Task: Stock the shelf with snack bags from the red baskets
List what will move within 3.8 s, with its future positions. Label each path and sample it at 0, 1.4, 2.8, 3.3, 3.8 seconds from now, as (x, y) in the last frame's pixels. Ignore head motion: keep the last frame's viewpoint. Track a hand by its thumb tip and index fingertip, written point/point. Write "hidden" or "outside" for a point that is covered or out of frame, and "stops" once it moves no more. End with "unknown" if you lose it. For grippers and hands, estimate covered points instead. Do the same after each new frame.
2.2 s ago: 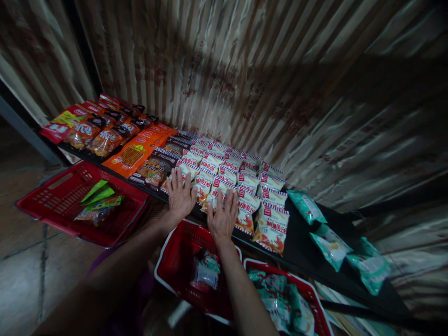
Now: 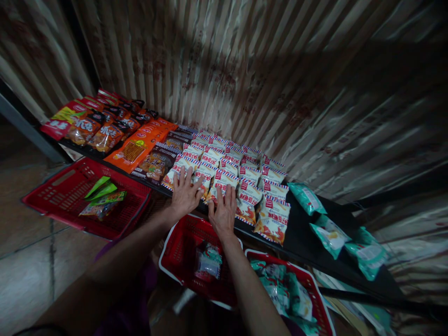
left hand: (202, 190)/(204, 176) (201, 191)/(205, 177) (204, 191)/(206, 177) (236, 219)/(247, 206) (252, 221)/(255, 207)
right hand: (212, 200)/(217, 186) (214, 195)/(219, 182) (214, 195)/(219, 182) (274, 219)/(285, 208) (269, 217)/(280, 206)

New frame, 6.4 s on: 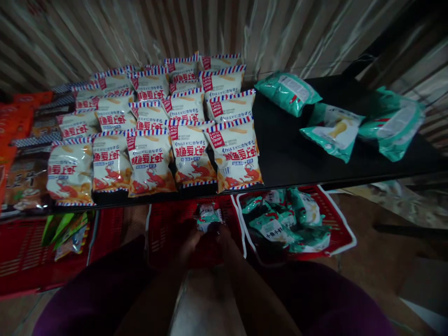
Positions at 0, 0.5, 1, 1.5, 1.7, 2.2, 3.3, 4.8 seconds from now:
white shrimp snack bag with striped edges: hidden hidden hidden (176, 277) outside outside outside outside

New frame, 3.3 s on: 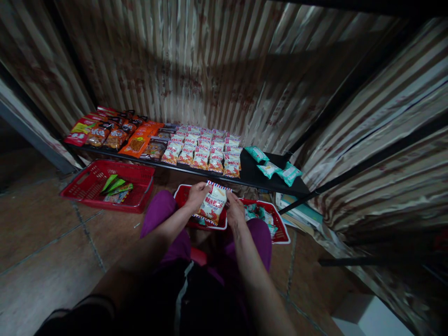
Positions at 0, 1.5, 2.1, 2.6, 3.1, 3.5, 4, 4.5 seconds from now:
white shrimp snack bag with striped edges: (213, 203) (216, 183) (218, 185) (221, 185) (218, 183) (212, 182) (214, 190) (214, 196)
left hand: (212, 187)/(210, 190) (209, 191)/(210, 189) (208, 192)/(207, 190) (213, 189)/(215, 179) (220, 184)/(216, 177) (210, 174)/(208, 175) (213, 181)/(214, 181) (214, 180)/(214, 183)
right hand: (226, 190)/(227, 193) (219, 196)/(223, 193) (219, 200)/(223, 197) (221, 202)/(224, 196) (222, 202)/(223, 191) (216, 208)/(212, 195) (228, 177)/(225, 178) (226, 180)/(228, 180)

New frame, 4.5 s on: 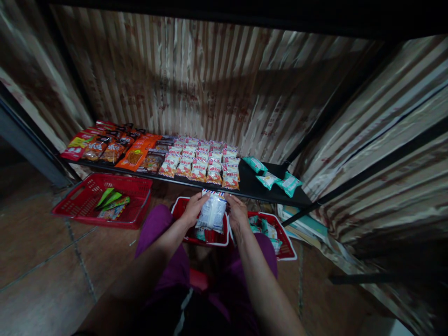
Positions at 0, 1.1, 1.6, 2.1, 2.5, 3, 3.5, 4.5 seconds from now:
white shrimp snack bag with striped edges: (211, 212) (217, 206) (208, 197) (211, 197) (210, 198) (209, 193) (211, 195) (219, 201)
left hand: (211, 195)/(211, 198) (214, 206)/(214, 206) (207, 197)/(206, 198) (211, 201)/(209, 200) (211, 202)/(209, 200) (210, 201)/(207, 196) (204, 198)/(209, 197) (211, 198)/(212, 200)
right hand: (224, 194)/(226, 194) (228, 188)/(231, 192) (217, 204)/(220, 198) (220, 204)/(222, 199) (219, 207)/(221, 199) (214, 205)/(215, 197) (207, 207)/(218, 195) (228, 211)/(225, 205)

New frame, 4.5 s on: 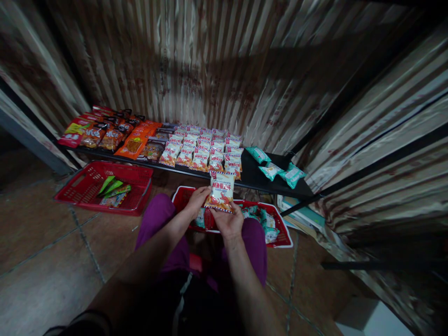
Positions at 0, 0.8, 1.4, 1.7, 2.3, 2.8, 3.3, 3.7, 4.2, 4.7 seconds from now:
left hand: (213, 188)/(213, 190) (212, 179)/(210, 183) (214, 182)/(213, 185) (216, 197)/(212, 194) (215, 196)/(212, 196) (213, 191)/(211, 189) (214, 182)/(212, 182) (212, 175)/(210, 180) (214, 184)/(212, 179) (211, 189)/(213, 183)
right hand: (230, 202)/(227, 196) (217, 203)/(216, 199) (221, 197)/(222, 192) (225, 194)/(227, 194) (225, 194)/(225, 195) (222, 194)/(223, 192) (225, 195)/(226, 192) (220, 198)/(220, 193) (223, 195)/(225, 191) (221, 195)/(223, 191)

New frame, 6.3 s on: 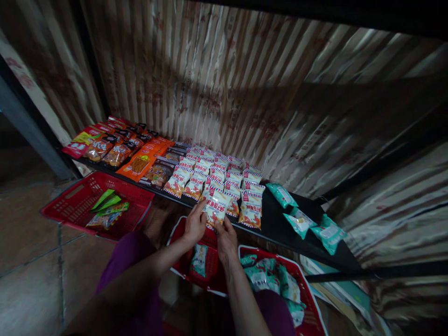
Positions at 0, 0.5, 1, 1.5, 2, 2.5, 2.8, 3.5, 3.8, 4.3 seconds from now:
white shrimp snack bag with striped edges: (216, 208) (205, 193) (193, 190) (194, 189) (196, 189) (197, 187) (199, 186) stops
left hand: (204, 214)/(208, 201) (192, 196)/(196, 185) (183, 194)/(186, 184) (187, 193)/(187, 183) (192, 196)/(191, 182) stops

